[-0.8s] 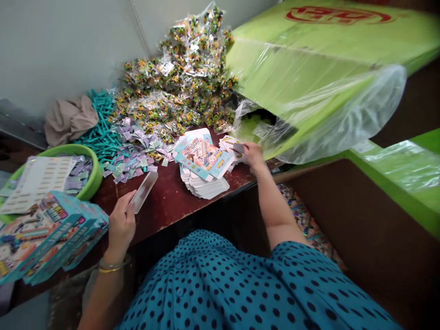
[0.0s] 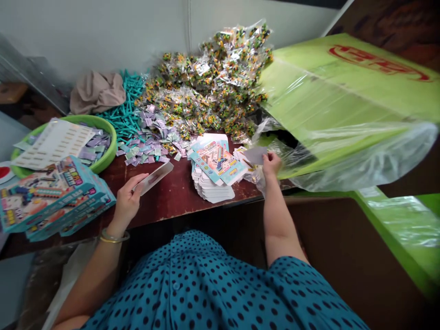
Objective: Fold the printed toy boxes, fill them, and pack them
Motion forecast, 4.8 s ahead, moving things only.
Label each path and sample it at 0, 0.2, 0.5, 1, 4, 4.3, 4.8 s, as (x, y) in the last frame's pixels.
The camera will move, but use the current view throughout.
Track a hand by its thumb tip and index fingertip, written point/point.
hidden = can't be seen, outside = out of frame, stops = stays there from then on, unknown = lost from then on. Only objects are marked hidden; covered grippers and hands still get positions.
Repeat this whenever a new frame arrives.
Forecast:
teal printed toy box: (154, 179) (154, 180) (155, 179) (148, 173) (149, 183) stops
white instruction card: (256, 155) (265, 148) (252, 159) (195, 145) hidden hidden hidden
clear bag of toy bricks: hidden hidden hidden hidden (167, 170) (169, 176) (182, 188)
black studded baseplate: hidden hidden hidden hidden hidden (162, 168) (172, 184)
left hand: (144, 181)/(148, 175) (145, 182)/(149, 176) (145, 182)/(149, 176) (138, 172)/(146, 169) (164, 165)/(165, 166) (165, 171)/(166, 170) (169, 205)/(166, 191)
right hand: (265, 153)/(264, 154) (273, 151)/(270, 152) (262, 156)/(258, 161) (206, 148)/(201, 148) unknown

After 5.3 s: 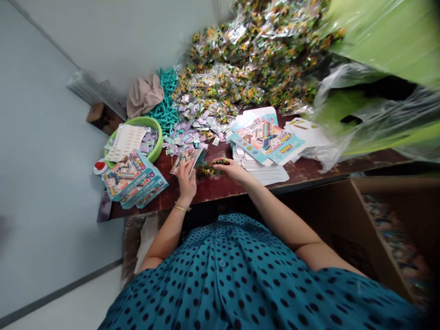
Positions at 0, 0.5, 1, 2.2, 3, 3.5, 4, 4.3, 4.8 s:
teal printed toy box: (187, 162) (187, 165) (177, 161) (187, 176) (192, 171) (184, 169) (120, 169) stops
clear bag of toy bricks: (210, 169) (205, 162) (183, 167) hidden hidden hidden hidden hidden hidden
left hand: (194, 168)/(195, 158) (197, 171)/(199, 163) (168, 158)/(173, 160) (176, 171)/(184, 166) (197, 182)/(188, 173) (179, 205)/(171, 194) (105, 214)/(103, 206) (178, 195)/(182, 189) (231, 184)/(233, 181)
right hand: (211, 167)/(213, 164) (198, 164)/(199, 165) (188, 162)/(185, 159) (194, 170)/(183, 166) (196, 177)/(194, 158) (194, 157)/(193, 141) (134, 150)/(134, 148) (230, 145)/(242, 131) (249, 152)/(254, 146)

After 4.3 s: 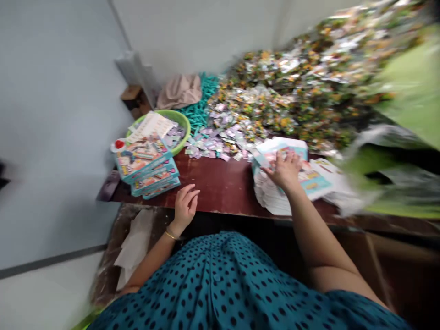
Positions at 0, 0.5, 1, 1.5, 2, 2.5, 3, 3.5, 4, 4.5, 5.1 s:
teal printed toy box: (296, 171) (295, 174) (229, 196) (224, 192) (228, 203) (226, 198) (214, 211) (212, 213) (211, 215) stops
left hand: (195, 198)/(200, 193) (253, 204)/(254, 202) (222, 190)/(218, 181) (215, 180)/(191, 163) (213, 178)/(225, 167) (212, 183)/(201, 166) (197, 185)/(199, 188) (205, 190)/(206, 186) (199, 199)/(199, 190) (197, 200)/(199, 189) (200, 198)/(204, 184)
right hand: (257, 165)/(271, 155) (276, 178)/(281, 174) (225, 190)/(231, 174) (230, 187)/(233, 177) (220, 208)/(225, 184) (233, 198)/(226, 192) (224, 207)/(222, 196) (226, 201)/(218, 204) (221, 197)/(216, 186) (222, 197)/(216, 188) (211, 197)/(203, 194)

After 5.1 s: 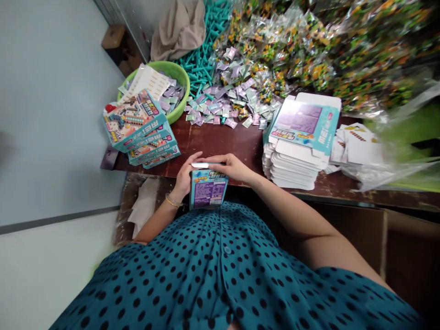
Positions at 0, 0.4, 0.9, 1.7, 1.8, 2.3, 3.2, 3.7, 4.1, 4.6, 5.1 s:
teal printed toy box: (209, 186) (208, 189) (208, 153) (214, 154) (212, 151) (216, 145) (219, 145) (218, 142) (217, 139) (221, 145) (220, 145)
small purple packet: hidden hidden hidden (237, 151) (239, 161) (218, 159) hidden hidden hidden hidden hidden
white instruction card: hidden hidden hidden hidden hidden hidden (376, 140) (245, 136) (358, 77) (302, 132) (315, 131)
left hand: (196, 167)/(202, 153) (203, 178)/(200, 170) (178, 152)/(176, 140) (221, 189)/(225, 177) (212, 183)/(222, 173) (210, 141)/(212, 140) (209, 141)/(210, 141) (215, 132)/(217, 135) (210, 131)/(212, 136) (212, 137)/(213, 142) (212, 138)/(214, 142)
right hand: (207, 166)/(199, 162) (216, 176)/(204, 169) (216, 174)/(217, 154) (237, 158)/(234, 154) (234, 174)/(236, 162) (226, 161)/(215, 155) (406, 141)/(392, 144) (260, 130)/(257, 134) (346, 98)/(342, 103) (295, 141)/(300, 133) (308, 143)/(306, 141)

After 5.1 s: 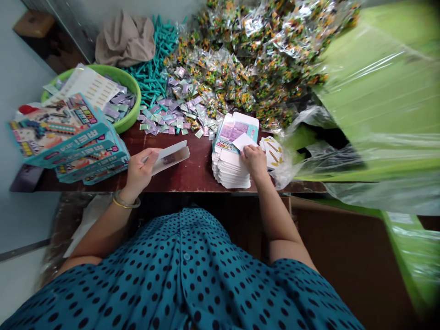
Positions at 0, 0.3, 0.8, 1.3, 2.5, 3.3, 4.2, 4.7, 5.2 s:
teal printed toy box: (169, 158) (169, 159) (170, 156) (158, 153) (167, 150) (156, 127) (164, 148) (156, 149) (156, 149)
white instruction card: (245, 143) (253, 143) (239, 134) (199, 116) hidden hidden hidden hidden hidden
clear bag of toy bricks: hidden hidden hidden hidden hidden hidden hidden (202, 150) (185, 156)
left hand: (159, 151)/(163, 154) (158, 153)/(163, 154) (159, 149)/(164, 153) (142, 146)/(151, 151) (155, 147)/(161, 147) (139, 142)/(148, 126) (196, 164)/(195, 158) (204, 139)/(207, 140) (183, 147)/(184, 145)
right hand: (241, 152)/(241, 151) (256, 145)/(252, 146) (248, 133)/(248, 137) (204, 120)/(200, 120) (183, 128)/(180, 127) (198, 142)/(197, 134) unknown

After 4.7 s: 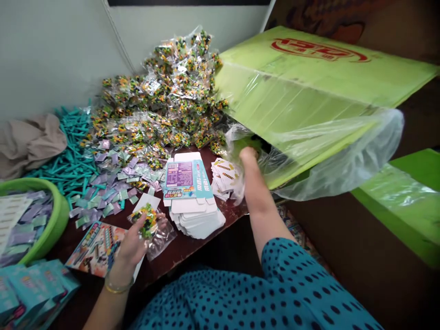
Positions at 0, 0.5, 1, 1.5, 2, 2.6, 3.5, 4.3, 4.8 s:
teal printed toy box: (102, 249) (102, 249) (102, 249) (102, 249) (102, 249) (102, 249) (90, 258) (95, 267) (99, 264)
clear bag of toy bricks: (153, 227) (138, 243) (103, 259) (103, 267) hidden hidden (139, 259) hidden hidden
black studded baseplate: hidden hidden (91, 256) (95, 257) (106, 263) (124, 258) (135, 245) hidden hidden
teal plastic stick tool: hidden hidden hidden hidden (89, 283) (105, 277) (133, 250) hidden hidden
left hand: (149, 214)/(155, 210) (130, 235)/(133, 230) (94, 253)/(97, 246) (86, 261)/(90, 253) unknown

